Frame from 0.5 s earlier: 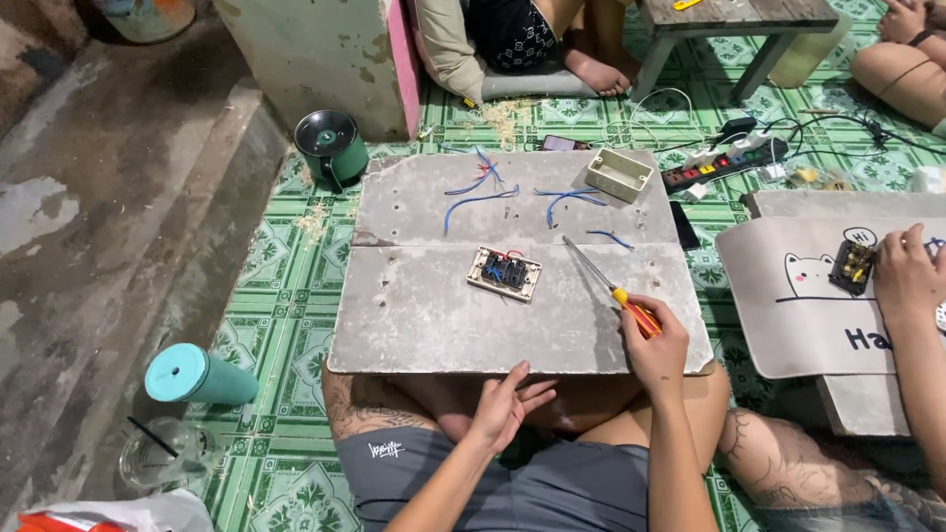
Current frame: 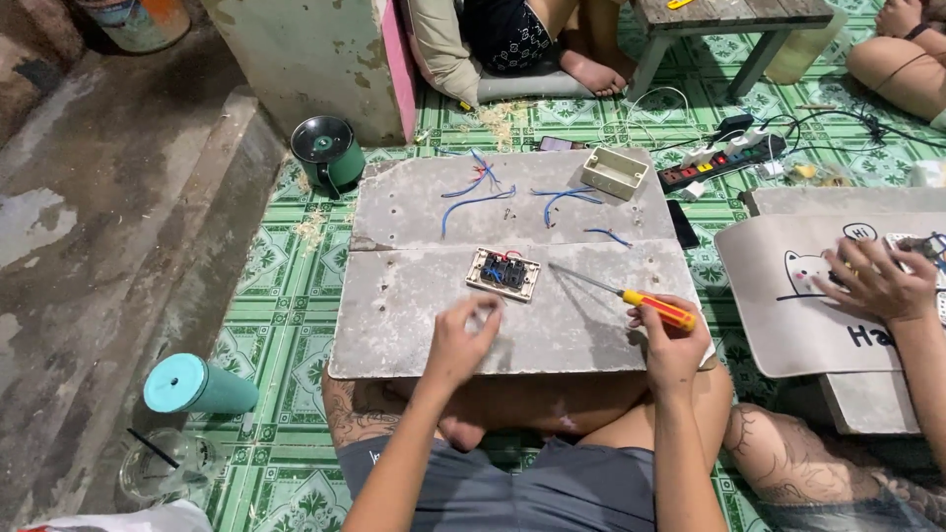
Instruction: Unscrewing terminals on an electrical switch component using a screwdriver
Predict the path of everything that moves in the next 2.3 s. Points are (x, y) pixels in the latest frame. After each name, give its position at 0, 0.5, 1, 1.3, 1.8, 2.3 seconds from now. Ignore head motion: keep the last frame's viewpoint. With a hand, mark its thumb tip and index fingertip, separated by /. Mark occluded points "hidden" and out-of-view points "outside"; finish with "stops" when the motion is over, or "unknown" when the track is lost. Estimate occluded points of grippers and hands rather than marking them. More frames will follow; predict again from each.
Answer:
yellow and red screwdriver: (627, 296) (630, 310) (602, 324) (594, 322) (592, 315) (601, 306)
white and black electrical switch component: (504, 273) (512, 274) (522, 304) stops
left hand: (503, 314)/(504, 303) (531, 304)/(514, 274) (538, 340)/(522, 309) stops
right hand: (644, 305)/(659, 299) (650, 313)/(664, 301) (612, 322)/(624, 311) (601, 322)/(613, 309) (598, 311)/(609, 302) (619, 301)/(626, 294)

